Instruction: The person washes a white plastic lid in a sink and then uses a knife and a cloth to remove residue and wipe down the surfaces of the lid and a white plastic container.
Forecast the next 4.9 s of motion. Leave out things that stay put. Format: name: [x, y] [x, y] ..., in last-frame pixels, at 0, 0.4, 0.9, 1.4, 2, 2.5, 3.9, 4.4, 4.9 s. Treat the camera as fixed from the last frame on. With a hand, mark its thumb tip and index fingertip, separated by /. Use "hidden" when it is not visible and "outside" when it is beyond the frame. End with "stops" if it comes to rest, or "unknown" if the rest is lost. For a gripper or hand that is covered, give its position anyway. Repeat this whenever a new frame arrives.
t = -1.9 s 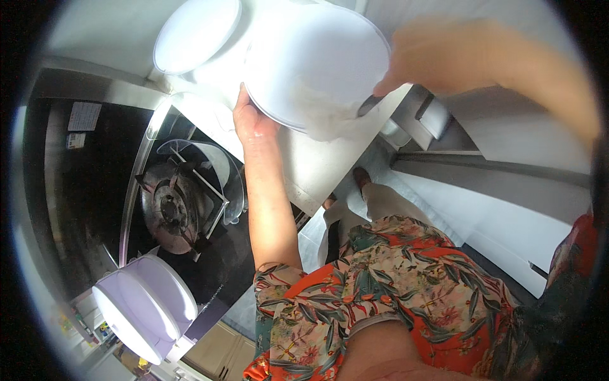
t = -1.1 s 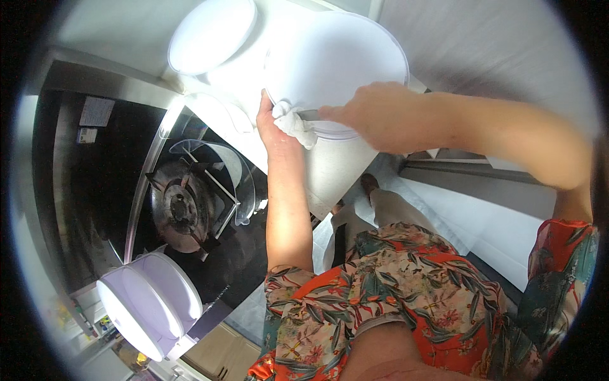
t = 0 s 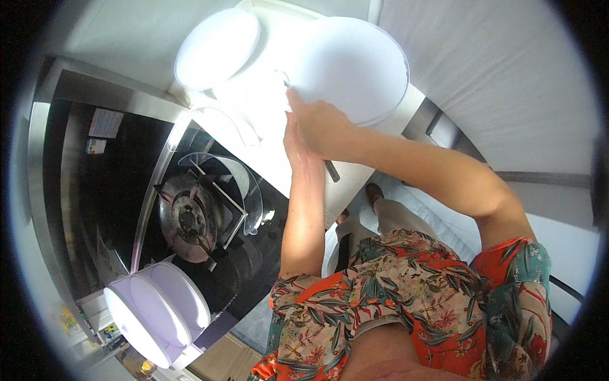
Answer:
metal table knife: [309, 131] [303, 110] [314, 113] [319, 121] [343, 143] [339, 132] [346, 125] [366, 139] [352, 130]
small white cloth: [276, 90] [277, 75] [274, 83] [273, 98] [286, 128] [279, 103] [272, 104] [300, 124] [284, 106]
round white plastic lid: [348, 70] [351, 71] [349, 70] [341, 69] [327, 91] [332, 86] [329, 71] [337, 72] [345, 66]
round white plastic container tier: [344, 86] [347, 88] [345, 91] [339, 90] [330, 101] [333, 99] [332, 86] [338, 86] [345, 81]
left hand: [293, 111]/[307, 98] [303, 121]/[311, 109] [303, 119]/[315, 108] [322, 124]/[329, 119] [347, 131]/[351, 126] [356, 123]/[356, 122] [366, 110]/[367, 113] [378, 120]/[380, 119] [363, 117]/[370, 114]
right hand: [304, 130]/[297, 96] [297, 106]/[299, 89] [305, 109]/[309, 107] [314, 123]/[312, 110] [340, 147]/[316, 114] [336, 134]/[314, 99] [340, 130]/[317, 97] [379, 149]/[341, 109] [356, 141]/[327, 96]

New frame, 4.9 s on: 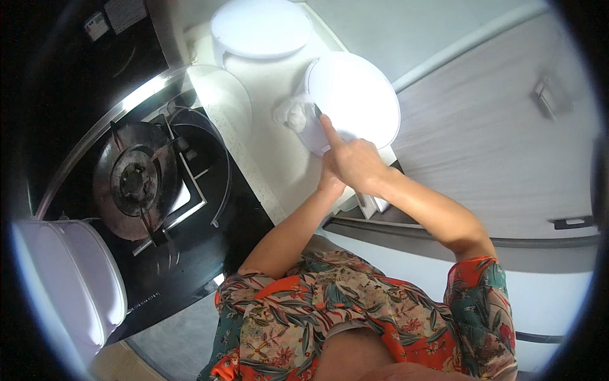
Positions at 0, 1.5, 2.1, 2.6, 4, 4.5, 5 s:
metal table knife: [340, 150] [394, 127] [366, 139] [283, 191] [301, 196] [353, 171] [360, 148]
small white cloth: [293, 112] [379, 72] [361, 89] [243, 158] [254, 161] [344, 99] [327, 92]
round white plastic lid: [354, 101] [353, 101] [344, 114] [351, 125] [351, 125] [351, 125] [335, 110]
round white plastic container tier: [342, 115] [339, 117] [334, 121] [338, 133] [338, 133] [338, 133] [323, 119]
left hand: [343, 147]/[350, 147] [322, 143]/[323, 153] [285, 126]/[276, 123] [252, 156]/[258, 160] [240, 157]/[240, 154] [336, 98]/[337, 90] [326, 97]/[324, 94]
right hand: [339, 161]/[331, 118] [394, 125]/[399, 94] [365, 137]/[367, 106] [275, 194]/[271, 166] [305, 205]/[298, 197] [345, 164]/[337, 165] [352, 139]/[346, 147]

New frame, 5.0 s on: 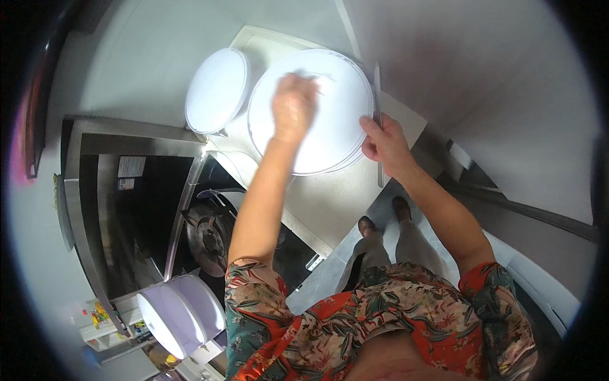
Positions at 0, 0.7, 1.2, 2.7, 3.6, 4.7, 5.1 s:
metal table knife: [378, 124] [380, 125] [381, 115] [359, 117] [369, 120] [368, 120] [370, 110]
small white cloth: [312, 84] [250, 177] [268, 168] [293, 168] [298, 167] [298, 180] [305, 177]
round white plastic lid: [310, 112] [309, 112] [312, 107] [292, 116] [300, 115] [305, 114] [303, 111]
round white plastic container tier: [317, 120] [314, 121] [318, 120] [305, 132] [310, 129] [317, 127] [313, 131]
left hand: [313, 90]/[310, 88] [244, 162]/[245, 162] [282, 148]/[266, 134] [277, 152]/[262, 150] [258, 149]/[266, 141] [285, 154]/[278, 154] [292, 150]/[265, 149]
right hand: [362, 120]/[363, 130] [360, 116]/[363, 125] [363, 108]/[364, 114] [336, 115]/[340, 120] [348, 118]/[351, 127] [349, 130]/[346, 132] [353, 112]/[356, 117]

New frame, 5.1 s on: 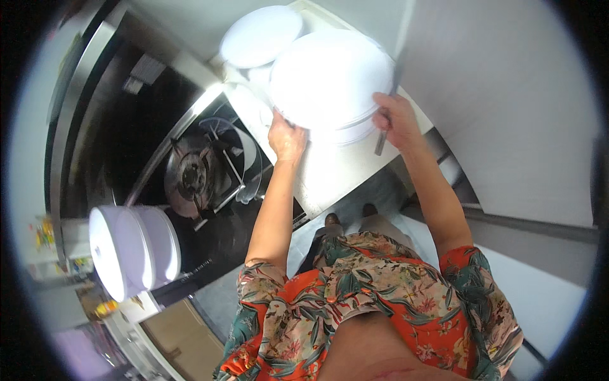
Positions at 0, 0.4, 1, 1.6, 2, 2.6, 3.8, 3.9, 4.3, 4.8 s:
metal table knife: [391, 99] [402, 93] [408, 72] [333, 17] [321, 19] [355, 33] [392, 109] [406, 106] [405, 62] [402, 65]
small white cloth: [306, 146] [314, 144] [323, 150] [323, 163] [326, 165] [313, 153] [312, 156] [312, 155] [309, 170] [307, 181]
round white plastic lid: [332, 79] [315, 74] [301, 48] [263, 19] [269, 16] [270, 33] stops
round white plastic container tier: [332, 102] [327, 106] [327, 104] [331, 98] [342, 92] [337, 91] [333, 100] [332, 99] [331, 110] [327, 113]
curved clear plastic door panel: hidden hidden hidden hidden hidden [343, 47] [379, 71] [382, 68] [374, 40] [354, 46]
left hand: [303, 116]/[278, 108] [314, 118]/[306, 116] [320, 133]/[312, 128] [319, 141]/[306, 133] [329, 150]/[313, 139] [317, 141]/[292, 134] [297, 135]/[281, 125] [298, 136]/[283, 127] [294, 152]/[284, 148] [303, 174]/[287, 164]
right hand: [376, 95]/[376, 102] [388, 79]/[396, 89] [391, 50]/[395, 58] [309, 9]/[313, 11] [296, 12]/[303, 18] [343, 41]/[345, 30] [393, 115]/[393, 86] [404, 112]/[402, 85] [402, 65]/[402, 45] [390, 67]/[394, 63]

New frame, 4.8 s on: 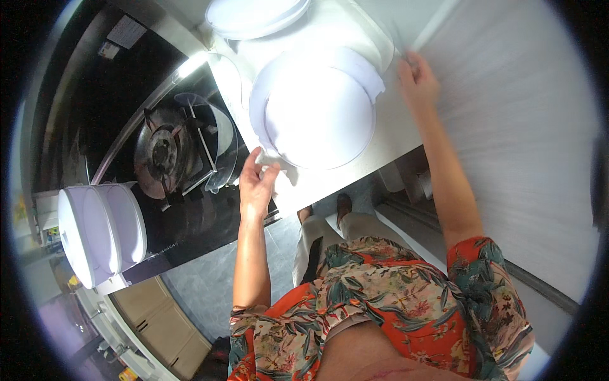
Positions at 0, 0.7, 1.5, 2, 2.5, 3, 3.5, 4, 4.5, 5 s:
metal table knife: [411, 65] [380, 98] [387, 84] stops
small white cloth: [280, 174] [317, 159] [318, 105] [310, 110] [329, 77] [326, 91] [308, 73] [276, 116] [277, 127] [316, 110]
round white plastic container tier: [315, 108] [315, 108] [312, 111] [314, 110] [321, 107] [314, 110] [321, 105] [315, 102] [311, 100] [325, 120]
left hand: [276, 168]/[261, 151] [312, 170]/[310, 148] [280, 151]/[276, 163] [282, 147]/[283, 164] [285, 149]/[278, 144] [282, 152]/[274, 147] [288, 143]/[288, 159] [286, 149]/[282, 152] [284, 153]/[280, 147] [273, 149]/[273, 150]
right hand: [398, 65]/[403, 60] [375, 120]/[379, 104] [310, 111]/[314, 108] [306, 110]/[307, 109] [323, 87]/[325, 87] [317, 105]/[322, 103] [302, 85]/[302, 84] [279, 127]/[278, 126] [279, 140]/[277, 139] [317, 124]/[307, 117]

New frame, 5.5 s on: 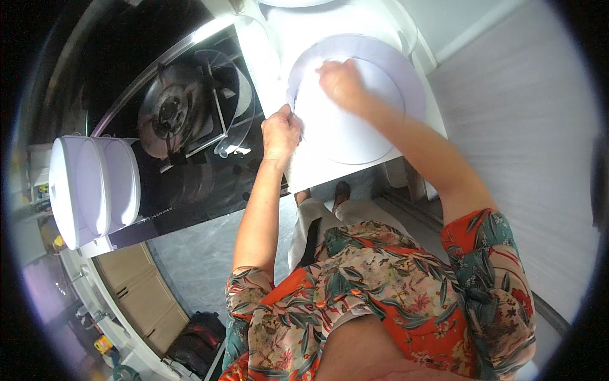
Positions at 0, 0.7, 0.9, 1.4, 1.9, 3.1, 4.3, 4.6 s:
small white cloth: [327, 70] [340, 139] [329, 100] [359, 99] [378, 77] [304, 69] [313, 93] [316, 80]
round white plastic container tier: [353, 99] [354, 95] [357, 94] [359, 97] [366, 101] [356, 97] [360, 113] [355, 114]
left hand: [293, 120]/[293, 119] [293, 115]/[296, 120] [296, 112]/[294, 119] [296, 110]/[295, 115] [314, 136]/[313, 133] [298, 88]/[311, 59] [315, 97]/[304, 64] [329, 65]/[337, 48]
right hand: [324, 84]/[319, 80] [340, 156]/[331, 151] [321, 117]/[317, 115] [352, 110]/[351, 105] [372, 87]/[371, 85] [306, 69]/[309, 65] [310, 100]/[311, 95] [311, 82]/[314, 80]

